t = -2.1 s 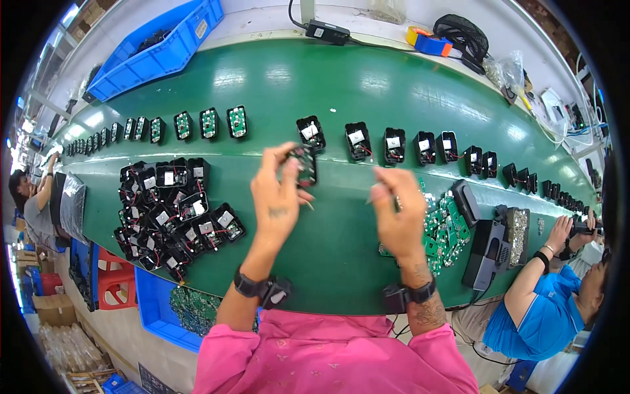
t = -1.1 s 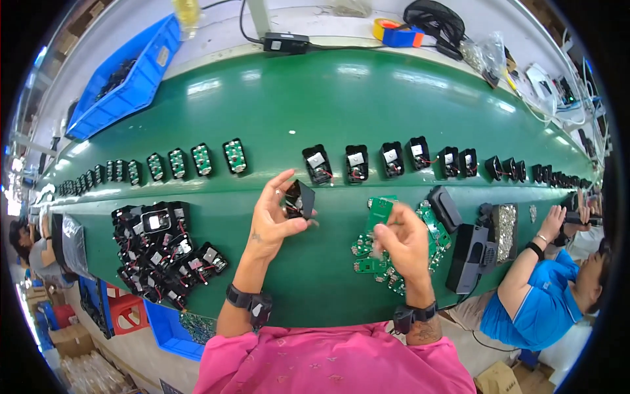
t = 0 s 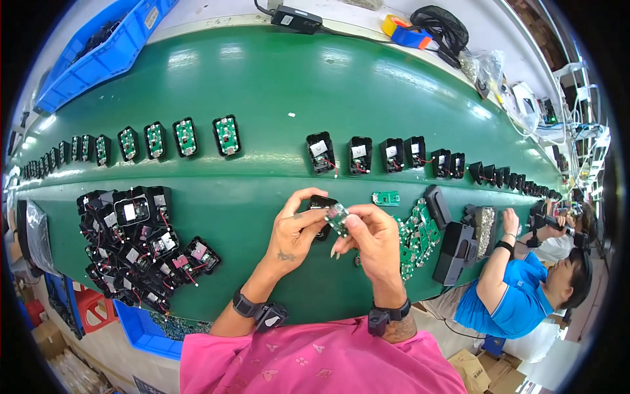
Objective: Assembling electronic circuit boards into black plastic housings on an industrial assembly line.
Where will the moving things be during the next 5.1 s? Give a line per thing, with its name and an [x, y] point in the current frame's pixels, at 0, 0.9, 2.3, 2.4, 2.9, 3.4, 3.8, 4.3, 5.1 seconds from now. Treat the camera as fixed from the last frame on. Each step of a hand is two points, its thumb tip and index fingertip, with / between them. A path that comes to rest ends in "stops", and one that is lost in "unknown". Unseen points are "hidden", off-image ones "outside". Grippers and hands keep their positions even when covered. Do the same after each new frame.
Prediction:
black plastic housing: [321, 212] [333, 209] [329, 203] [329, 203] [326, 202] [322, 199] [326, 204] [324, 205] [311, 211]
green circuit board: [338, 219] [333, 219] [325, 215] [326, 215] [327, 213] [325, 208] [332, 216] [321, 220] [311, 212]
left hand: [322, 222]/[331, 214] [332, 231]/[324, 183] [319, 222]/[325, 195] [320, 222]/[326, 196] [318, 220]/[325, 197] [320, 218]/[309, 183] [321, 225]/[324, 192] [309, 217]/[316, 189] [303, 206]/[301, 193]
right hand: [348, 218]/[345, 212] [343, 223]/[349, 215] [336, 224]/[339, 224] [336, 224]/[339, 224] [331, 223]/[336, 223] [339, 207]/[339, 203] [341, 215]/[339, 222] [326, 222]/[329, 231] [319, 210]/[320, 187]

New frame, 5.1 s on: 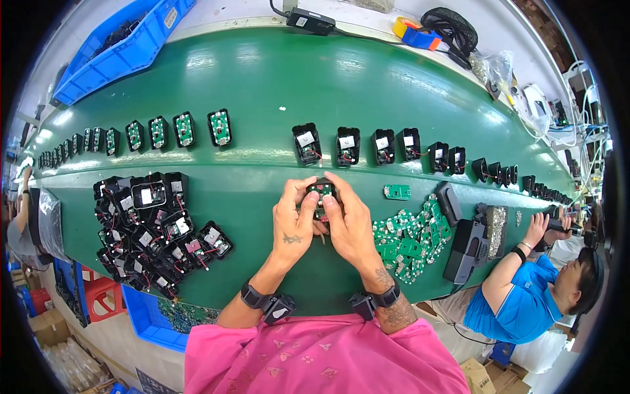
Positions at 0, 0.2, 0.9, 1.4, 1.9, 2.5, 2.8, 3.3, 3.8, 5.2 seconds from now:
black plastic housing: [322, 198] [322, 197] [328, 203] [314, 196] [243, 121] stops
black plastic housing: [306, 143] [306, 143] [306, 143] [306, 143] [306, 143] [341, 200] [369, 216] [358, 211] [375, 219] [394, 209]
green circuit board: [322, 200] [322, 199] [317, 198] [314, 197] [243, 121] stops
green circuit board: [397, 192] [397, 192] [397, 192] [397, 192] [391, 190] [383, 220] [361, 220] [367, 188] [361, 205] [362, 225]
left hand: [315, 193]/[313, 182] [312, 194]/[312, 182] [320, 211]/[318, 202] [300, 191]/[298, 177] [256, 130]/[251, 98] [350, 205]/[346, 162] [369, 229]/[376, 195] [358, 215]/[355, 220] [358, 216]/[359, 222] [370, 231]/[363, 197]
right hand: [329, 198]/[331, 176] [327, 197]/[326, 176] [326, 213]/[332, 193] [335, 211]/[340, 187] [396, 202]/[401, 181] [385, 225]/[388, 213] [370, 225]/[376, 221] [382, 193]/[377, 180] [381, 215]/[379, 204] [374, 225]/[375, 218]

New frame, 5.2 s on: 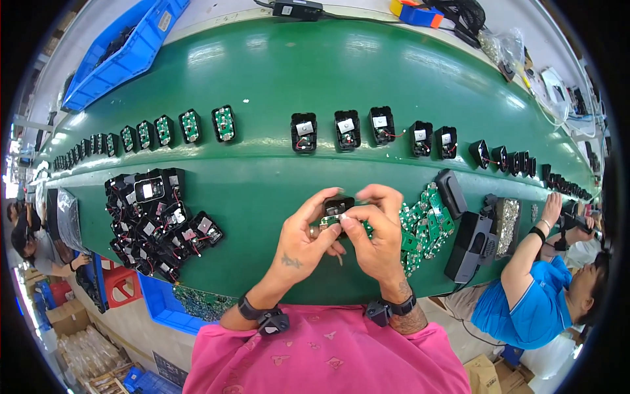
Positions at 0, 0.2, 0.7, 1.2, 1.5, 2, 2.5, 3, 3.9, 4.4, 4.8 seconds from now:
black plastic housing: [338, 212] [329, 203] [345, 217] [344, 220] [333, 214] [298, 223] [295, 194] [293, 180] [294, 176] [245, 115] [245, 115]
black plastic housing: [304, 132] [304, 132] [304, 132] [304, 132] [304, 132] [304, 132] [304, 132] [304, 132] [304, 132] [304, 132] [290, 136]
green circuit board: [333, 222] [338, 215] [351, 231] [352, 228] [343, 226] [319, 231] [300, 211] [294, 184] [262, 139] [246, 114] [246, 114]
left hand: [341, 228]/[337, 194] [330, 225]/[317, 186] [328, 238]/[330, 197] [331, 237]/[331, 201] [333, 237]/[322, 201] [323, 235]/[325, 194] [313, 209]/[313, 171] [297, 202]/[299, 175] [286, 195]/[286, 175] [247, 133]/[239, 96] [296, 155]/[282, 115]
right hand: [343, 223]/[344, 216] [346, 229]/[351, 227] [351, 242]/[356, 243] [347, 241]/[352, 240] [350, 232]/[351, 224] [345, 222]/[352, 228] [331, 206]/[350, 220] [317, 203]/[329, 210] [304, 198]/[303, 166] [412, 197]/[413, 185] [391, 233]/[395, 210]

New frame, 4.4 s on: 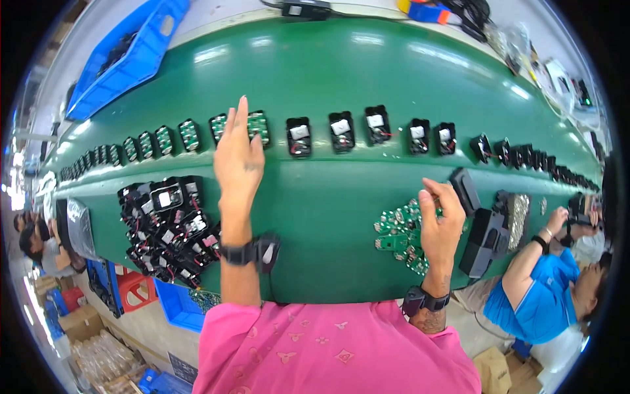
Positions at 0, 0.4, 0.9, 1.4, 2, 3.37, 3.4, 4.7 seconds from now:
black plastic housing: [298, 137] [298, 140] [334, 216] [337, 229] [336, 219] [351, 212] [354, 213] [360, 208]
green circuit board: hidden [399, 217] [383, 209] [344, 213] [339, 219] [350, 216] [352, 218] [359, 226]
left hand: [255, 138]/[244, 102] [305, 157]/[289, 118] [299, 214]/[345, 192] [341, 223]/[345, 226] [349, 241]/[344, 196] [348, 230]/[349, 190] [351, 232]/[353, 192] [346, 241]/[359, 198]
right hand: [420, 195]/[421, 184] [400, 229]/[404, 207] [393, 205]/[376, 196] [361, 223]/[358, 208] [357, 231]/[350, 213] [368, 234]/[359, 212] [367, 232]/[359, 212] [371, 237]/[375, 234]

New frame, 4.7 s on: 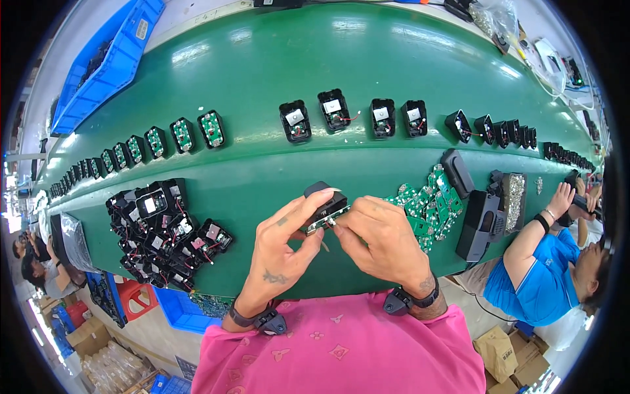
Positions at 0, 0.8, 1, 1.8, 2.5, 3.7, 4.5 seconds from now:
black plastic housing: [326, 201] [321, 204] [320, 204] [293, 205] [284, 203] [312, 208] [298, 205]
green circuit board: [328, 219] [321, 220] [326, 218] [302, 220] [286, 204] [310, 223] [299, 207]
left hand: [316, 234]/[326, 191] [312, 232]/[327, 189] [311, 232]/[327, 193] [288, 233]/[295, 194] [290, 219]/[286, 181] [314, 218]/[310, 185] [294, 205]/[295, 184]
right hand: [341, 229]/[344, 226] [337, 232]/[337, 226] [337, 228]/[338, 225] [313, 229]/[321, 230] [313, 204]/[320, 203] [308, 218]/[320, 222] [311, 207]/[318, 200]

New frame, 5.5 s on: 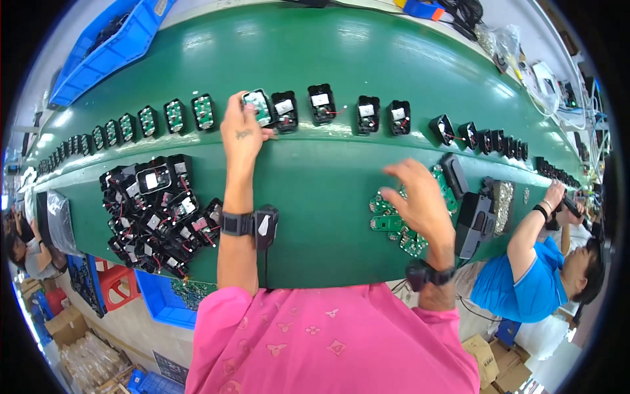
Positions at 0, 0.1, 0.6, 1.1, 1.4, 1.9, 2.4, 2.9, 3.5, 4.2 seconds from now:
black plastic housing: [257, 107] [259, 104] [236, 103] [230, 110] stops
black plastic housing: [285, 111] [285, 111] [285, 111] [293, 110] [326, 152] [306, 176] [323, 178] [336, 174] [348, 183] [359, 169]
green circuit board: [257, 106] [259, 103] [236, 102] [230, 109] stops
green circuit board: hidden hidden [398, 187] [394, 181] [366, 202] [357, 203] [334, 194] [340, 189] [339, 194] [353, 189]
left hand: [246, 105]/[247, 97] [247, 103]/[249, 96] [230, 104]/[230, 92] [291, 130]/[277, 86] [318, 174]/[308, 124] [291, 183]/[306, 168] [328, 196]/[338, 181] [340, 209]/[326, 153] [347, 204]/[341, 164] [339, 196]/[341, 150]
right hand: [384, 190]/[387, 171] [395, 207]/[397, 188] [398, 201]/[407, 184] [395, 196]/[403, 169] [373, 211]/[374, 178] [359, 209]/[355, 188] [341, 194]/[349, 174] [346, 192]/[357, 181] [347, 197]/[345, 191] [362, 201]/[365, 200]

